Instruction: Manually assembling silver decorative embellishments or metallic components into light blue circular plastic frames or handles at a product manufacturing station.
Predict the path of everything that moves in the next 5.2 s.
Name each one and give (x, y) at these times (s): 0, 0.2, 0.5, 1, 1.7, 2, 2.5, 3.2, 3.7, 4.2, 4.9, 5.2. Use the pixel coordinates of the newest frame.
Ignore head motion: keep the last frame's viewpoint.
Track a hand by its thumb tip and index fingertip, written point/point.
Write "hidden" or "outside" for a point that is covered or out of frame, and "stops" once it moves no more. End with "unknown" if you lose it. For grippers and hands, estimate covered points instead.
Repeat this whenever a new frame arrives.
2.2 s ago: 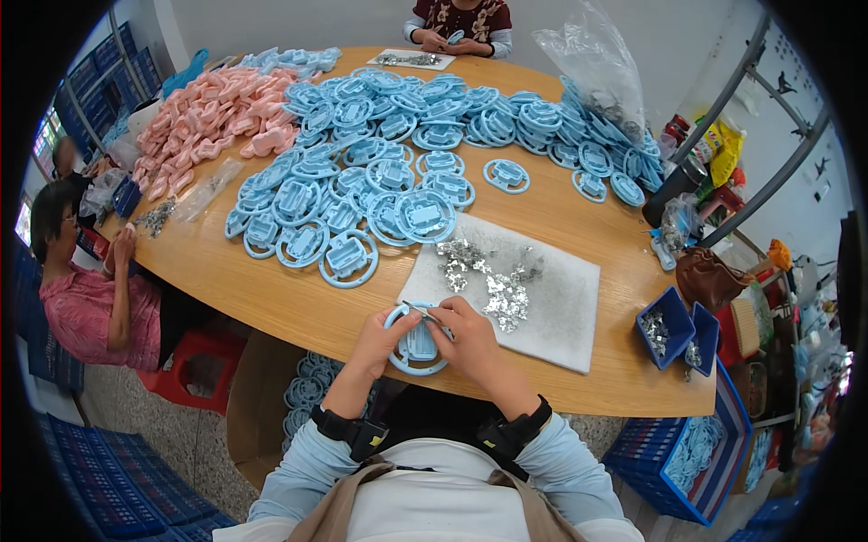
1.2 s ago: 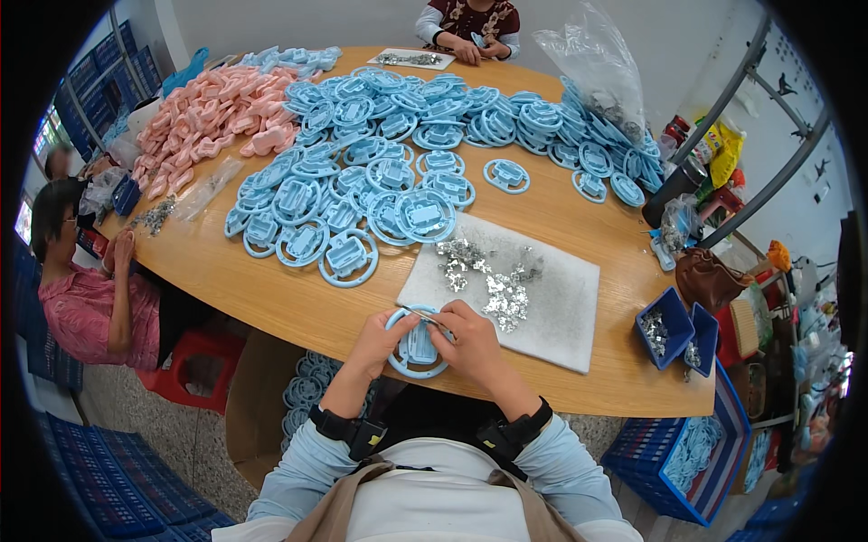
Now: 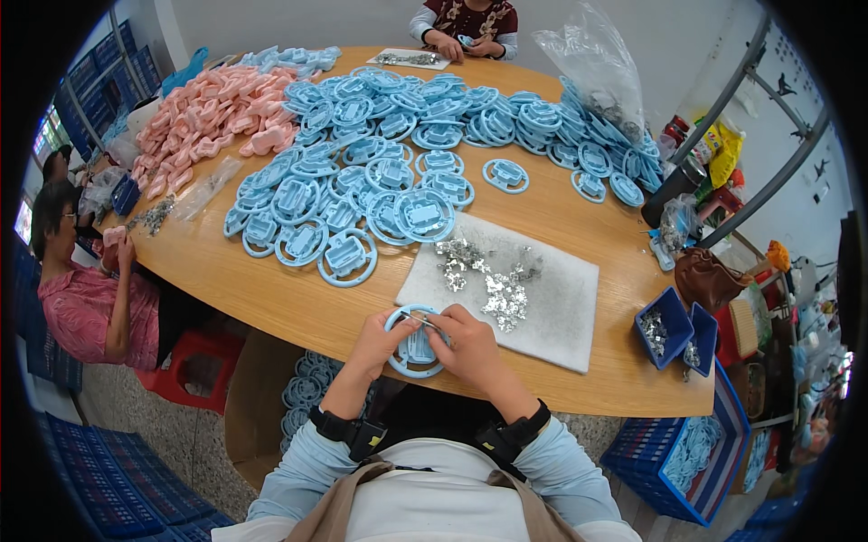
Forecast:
thin metal hand tool: (427, 322) (427, 324) (429, 322) (438, 326) (439, 325) (439, 325) (444, 318) (421, 322) (404, 324) hidden hidden hidden
left hand: (416, 321)/(419, 319) (416, 322)/(418, 320) (417, 322)/(420, 320) (417, 316)/(420, 319) (418, 321)/(421, 320) (418, 320)/(422, 320) (403, 307)/(418, 319) (407, 309)/(419, 315) (410, 309)/(422, 318) (405, 307)/(418, 316) (413, 313)/(419, 313) (413, 314)/(418, 315)
right hand: (432, 333)/(430, 323) (432, 332)/(429, 321) (434, 332)/(430, 321) (437, 332)/(431, 321) (436, 332)/(433, 321) (436, 332)/(434, 321) (439, 331)/(434, 320) (433, 336)/(428, 322) (431, 329)/(430, 321) (432, 339)/(429, 312) (444, 356)/(431, 325) (443, 357)/(431, 325)

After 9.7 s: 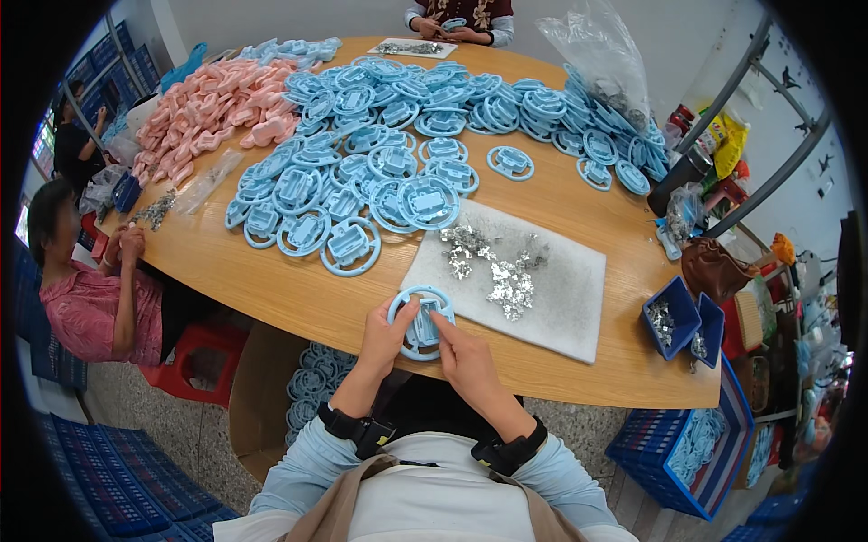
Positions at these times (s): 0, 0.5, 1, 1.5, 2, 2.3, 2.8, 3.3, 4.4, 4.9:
light blue circular plastic frame: (422, 322) (421, 322) (422, 322) (423, 323) (423, 323) (423, 323) (423, 324) (424, 325) (431, 343) (431, 350)
left hand: (416, 301)/(422, 301) (416, 304)/(421, 300) (417, 304)/(420, 301) (418, 304)/(421, 302) (416, 304)/(421, 301) (415, 303)/(421, 302) (415, 301)/(423, 304) (416, 300)/(422, 305) (421, 321)/(428, 327) (424, 326)/(427, 335)

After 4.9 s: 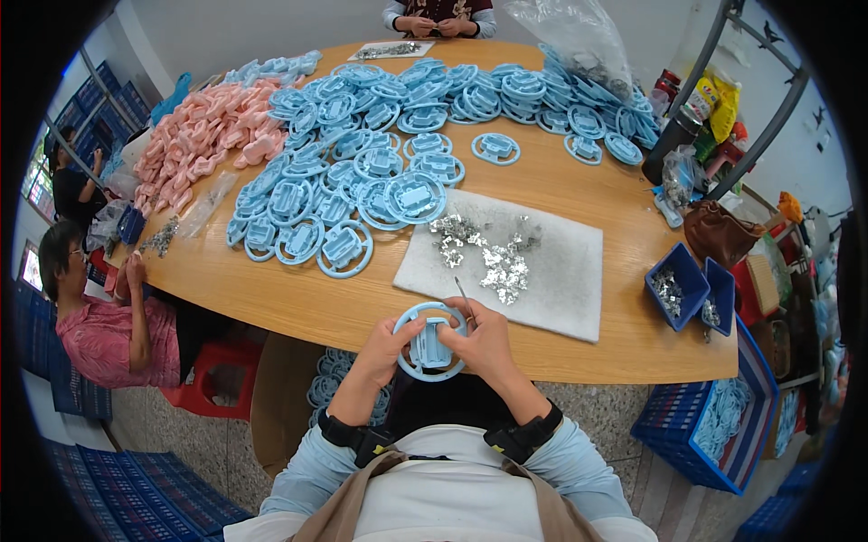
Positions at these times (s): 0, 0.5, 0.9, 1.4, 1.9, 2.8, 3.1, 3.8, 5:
light blue circular plastic frame: (430, 341) (429, 342) (422, 326) (419, 346) (416, 337) (414, 343) (414, 343) (420, 350) (407, 317)
thin metal hand tool: (462, 294) (463, 299) (469, 298) (452, 313) (459, 305) (453, 308) (453, 310) (454, 314) hidden
left hand: (420, 318)/(425, 327) (422, 325)/(429, 326) (411, 320)/(416, 312) (415, 346)/(424, 336) (406, 333)/(419, 325) (400, 330)/(412, 324) (393, 326)/(412, 326) (404, 331)/(420, 329) (392, 304)/(403, 294)
right hand: (441, 329)/(447, 305) (442, 329)/(447, 303) (442, 326)/(449, 298) (434, 343)/(435, 315) (433, 334)/(440, 304) (434, 339)/(439, 311) (434, 339)/(437, 314) (437, 342)/(437, 312) (465, 241)/(468, 242)

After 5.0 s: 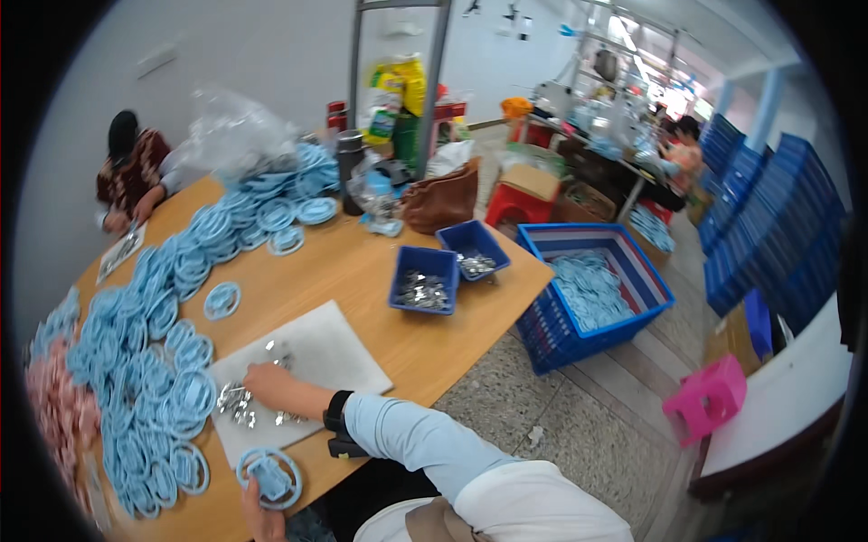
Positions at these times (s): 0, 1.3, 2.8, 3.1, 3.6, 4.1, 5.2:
thin metal hand tool: hidden (259, 434) hidden hidden hidden hidden (290, 441)
right hand: (259, 391)/(262, 389) (268, 448)/(266, 443) (300, 468)/(270, 455) (305, 467)/(273, 456) (304, 472)/(272, 457) (300, 478)/(273, 459) (295, 452)/(280, 440)

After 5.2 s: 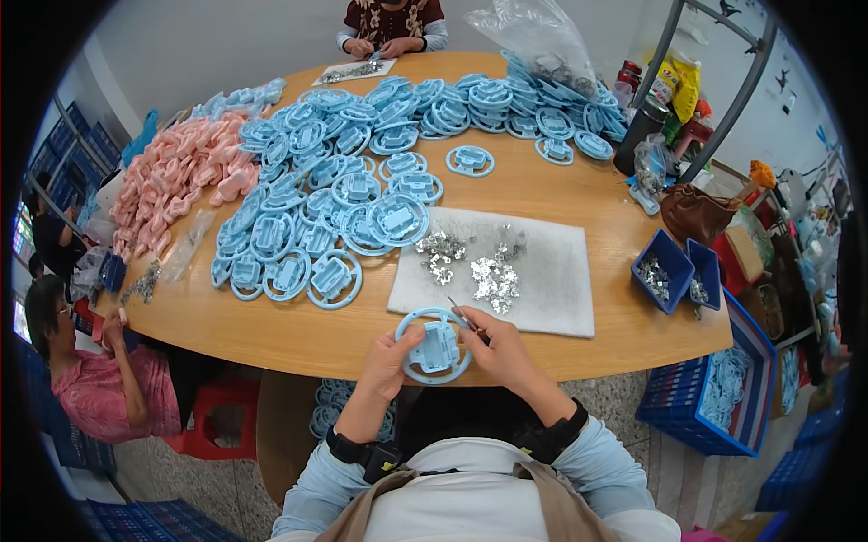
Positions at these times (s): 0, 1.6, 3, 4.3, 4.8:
light blue circular plastic frame: (434, 346) (435, 346) (408, 345) hidden hidden
thin metal hand tool: (467, 320) (413, 293) hidden (453, 366) (442, 363)
light blue circular plastic frame: (286, 274) (286, 274) (286, 274) (276, 274) (336, 324)
left hand: (418, 329)/(425, 325) (425, 321)/(430, 314) (396, 339)/(409, 332) (282, 280)/(282, 271) (314, 320)/(327, 319)
right hand: (463, 332)/(455, 312) (427, 315)/(426, 306) (414, 341)/(412, 310) (456, 365)/(450, 357) (452, 364)/(450, 356)

